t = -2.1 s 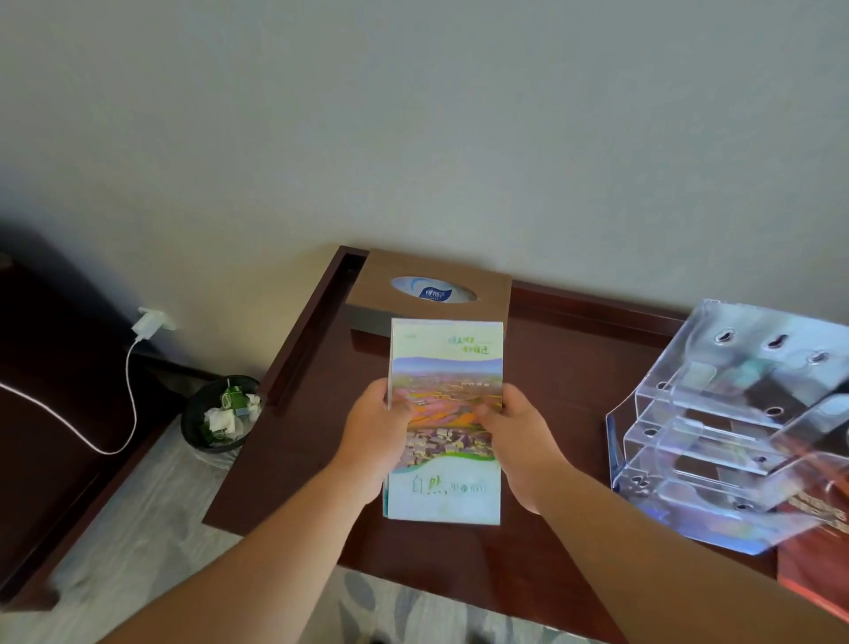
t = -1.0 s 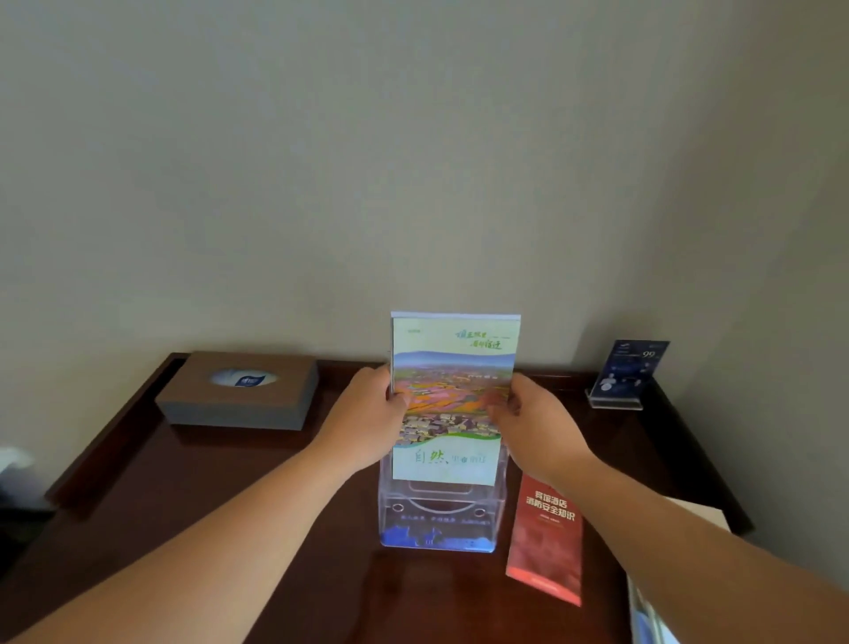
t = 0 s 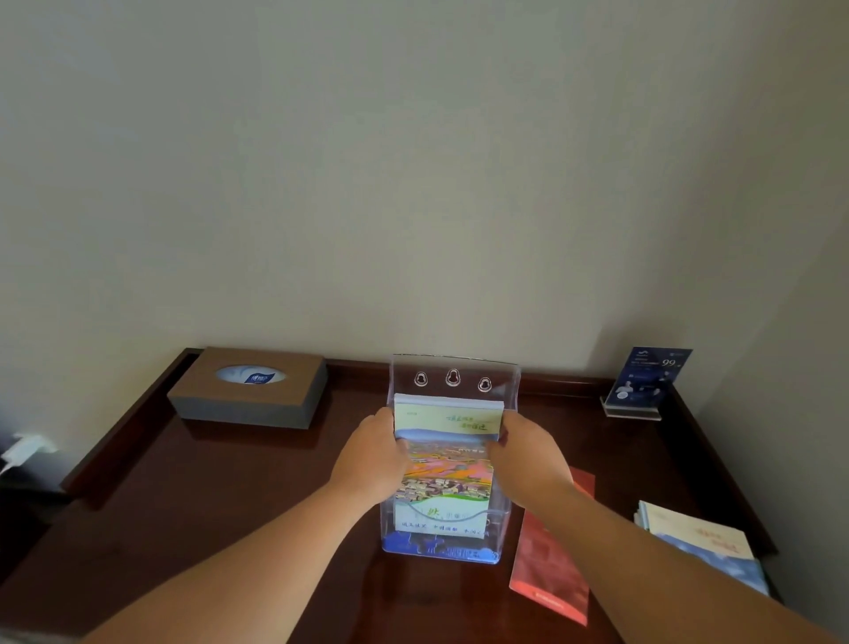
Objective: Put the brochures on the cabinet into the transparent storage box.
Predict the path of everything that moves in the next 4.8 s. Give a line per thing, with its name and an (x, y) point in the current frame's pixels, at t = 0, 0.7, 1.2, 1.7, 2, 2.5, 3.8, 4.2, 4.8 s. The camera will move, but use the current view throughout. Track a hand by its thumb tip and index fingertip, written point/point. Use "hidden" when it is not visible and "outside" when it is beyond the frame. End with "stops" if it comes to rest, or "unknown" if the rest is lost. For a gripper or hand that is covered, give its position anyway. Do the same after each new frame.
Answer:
light green landscape brochure stack: (444, 467) (450, 407) stops
red fire safety leaflet: (547, 554) (547, 554) (557, 528) (560, 533) (601, 506) (479, 426) (446, 479) stops
left hand: (398, 431)/(404, 421) (442, 401)/(439, 374) (565, 578)/(569, 548) (557, 572)/(554, 555) (571, 523)/(580, 517) (441, 419)/(453, 417) (411, 458)/(402, 469) (406, 453)/(393, 468) (610, 545)/(595, 550)
right hand: (498, 440)/(488, 435) (527, 451)/(532, 424) (575, 530)/(584, 531) (584, 532)/(585, 534) (627, 512)/(633, 521) (510, 437)/(502, 438) (488, 479)/(488, 487) (491, 470)/(493, 485) (711, 574)/(709, 597)

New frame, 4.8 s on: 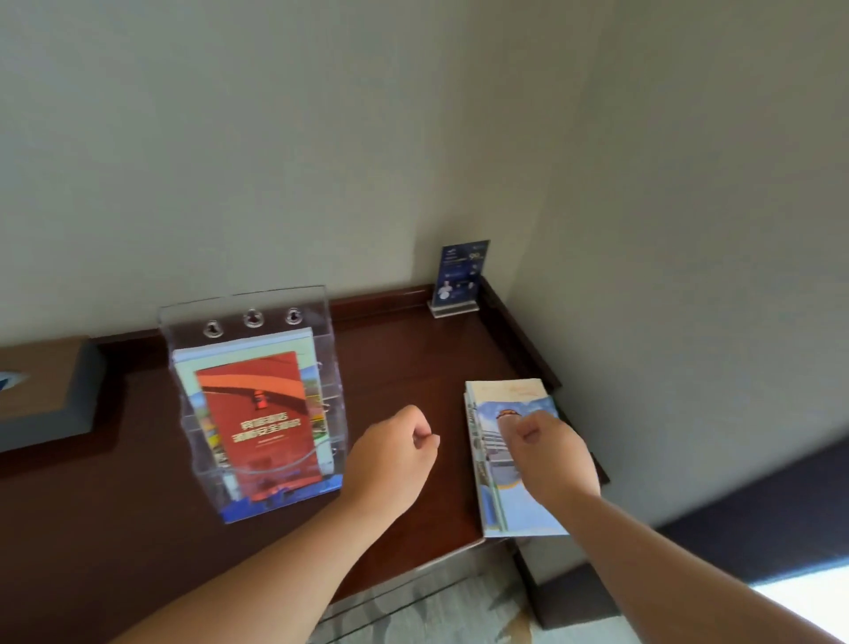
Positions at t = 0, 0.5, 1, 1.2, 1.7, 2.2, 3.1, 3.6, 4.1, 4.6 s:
brochure stack with wine jar cover: (511, 455) (532, 449) (527, 451) (515, 452) (535, 377) (556, 394) (246, 182) (195, 213) (231, 288) (240, 307)
left hand: (435, 428)/(423, 437) (493, 452)/(487, 465) (485, 452)/(486, 462) (472, 459)/(483, 467) (489, 395)/(502, 384) (516, 390)/(529, 372) (187, 194)/(210, 180) (147, 213)/(168, 197) (161, 271)/(176, 262) (161, 304)/(180, 306)
right hand: (514, 419)/(515, 437) (550, 457)/(555, 457) (540, 453)/(546, 456) (535, 442)/(540, 451) (556, 375)/(554, 368) (577, 398)/(569, 394) (318, 172)/(314, 168) (284, 195)/(270, 182) (300, 268)/(291, 263) (307, 294)/(299, 286)

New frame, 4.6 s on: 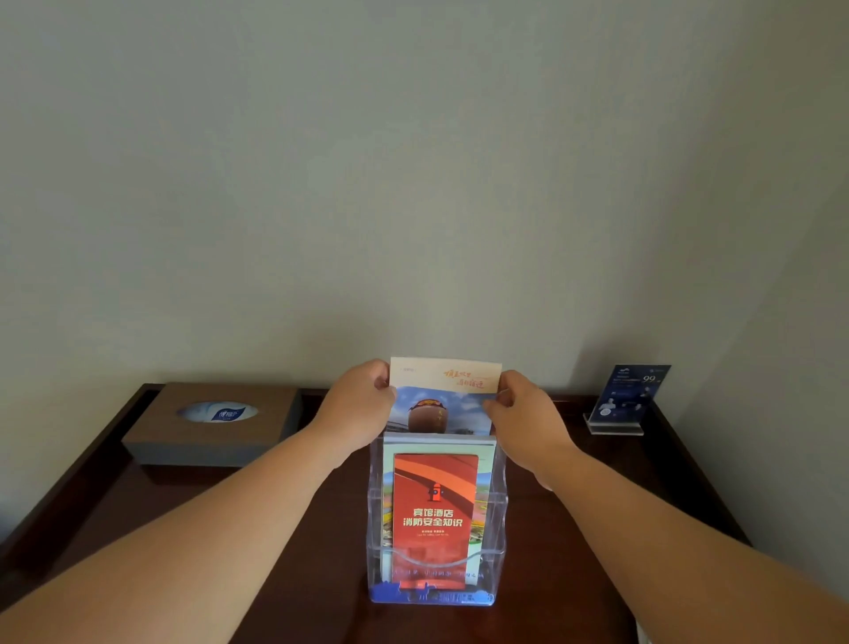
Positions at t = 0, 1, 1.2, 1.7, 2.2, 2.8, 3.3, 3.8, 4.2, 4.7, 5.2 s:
colorful cartoon tourist map: outside outside outside outside outside (701, 589) (491, 476) (441, 471) (442, 502) (437, 526) (436, 525)
left hand: (383, 389)/(392, 392) (390, 402)/(396, 395) (393, 360)/(392, 342) (586, 409)/(596, 401) (660, 626)/(639, 611) (655, 596)/(654, 584) (431, 444)/(450, 433) (388, 442)/(398, 442) (389, 473)/(385, 473) (381, 491)/(368, 499) (378, 488)/(368, 497)
right hand: (494, 400)/(487, 391) (489, 410)/(484, 403) (493, 407)/(489, 388) (629, 462)/(621, 441) outside (761, 604)/(756, 601) (551, 481)/(548, 476) (501, 459)/(496, 457) (505, 490)/(502, 494) (492, 501)/(497, 498) (495, 500)/(498, 502)

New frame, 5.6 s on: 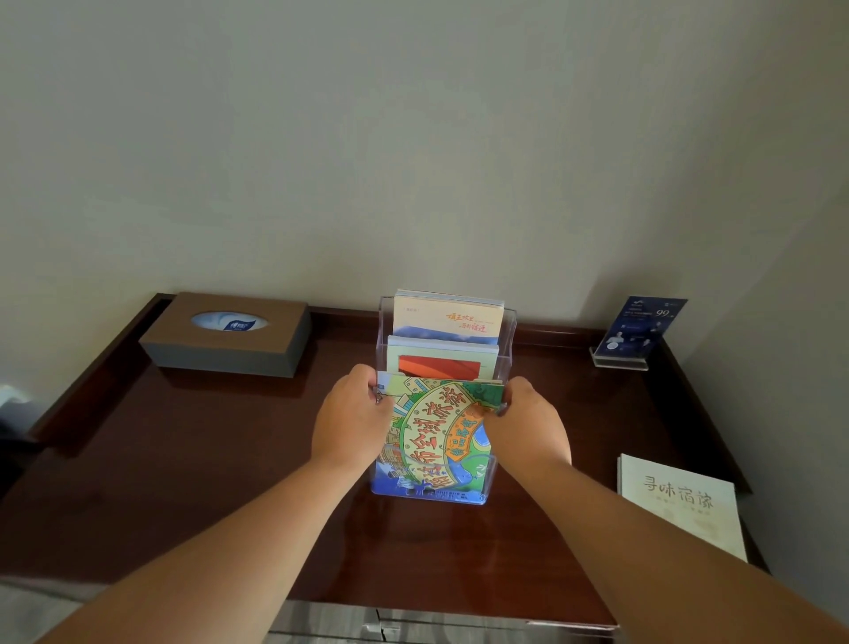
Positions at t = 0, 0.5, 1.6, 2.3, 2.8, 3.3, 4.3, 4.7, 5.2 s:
cream food guide booklet stack: (685, 520) (685, 520) (692, 561) (657, 542) (648, 471) (647, 482) (472, 192) (460, 236) (452, 266)
left hand: (387, 387)/(377, 391) (386, 384)/(384, 382) (634, 522)/(606, 492) (606, 523)/(613, 523) (588, 485)/(616, 447) (607, 469)/(623, 440) (427, 183)/(439, 151) (419, 223)/(430, 193) (402, 227)/(413, 210)
right hand: (491, 408)/(496, 398) (483, 402)/(494, 371) (725, 567)/(740, 554) (692, 551)/(683, 544) (699, 465)/(704, 444) (687, 485)/(688, 477) (520, 186)/(529, 183) (504, 224)/(510, 219) (501, 259)/(500, 250)

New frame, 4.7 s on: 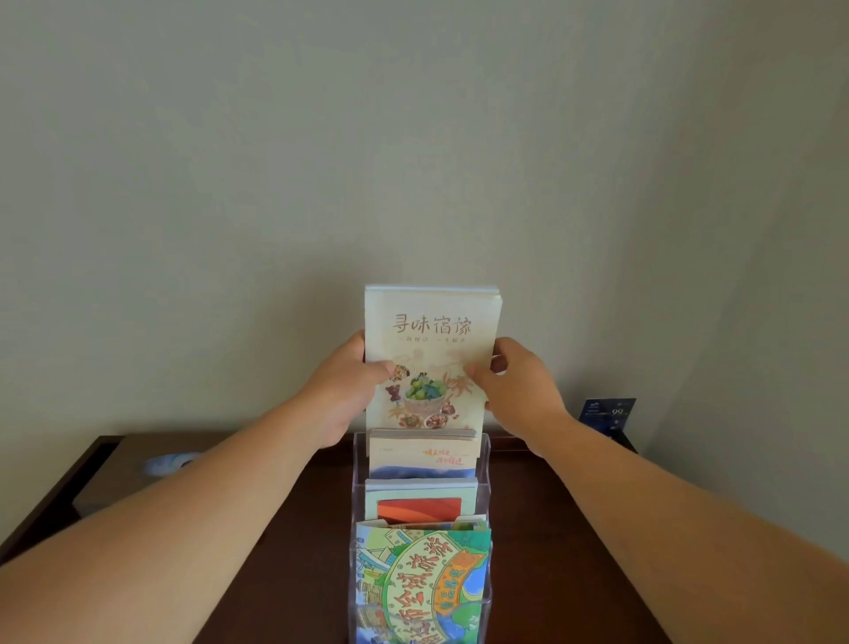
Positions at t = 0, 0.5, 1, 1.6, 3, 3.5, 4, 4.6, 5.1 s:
cream food guide booklet stack: (430, 372) (423, 400) (421, 410) (420, 413) (423, 415) (430, 334) stops
transparent tiered brochure holder: (421, 548) (421, 548) (421, 548) (421, 548) (421, 548) (421, 548) (421, 542) (428, 450) (425, 430)
left hand: (390, 365)/(399, 336) (374, 369)/(384, 353) (371, 403)/(386, 396) (370, 410)/(384, 401) (374, 408)/(387, 398) (339, 460)/(355, 450) (348, 509)/(369, 514) (368, 425)/(384, 432) (367, 409)/(380, 416)
right hand: (469, 359)/(473, 353) (469, 389)/(466, 379) (472, 403)/(469, 396) (472, 410)/(468, 404) (473, 409)/(468, 404) (503, 458)/(499, 439) (497, 510)/(469, 523) (483, 429)/(463, 437) (479, 410)/(463, 421)

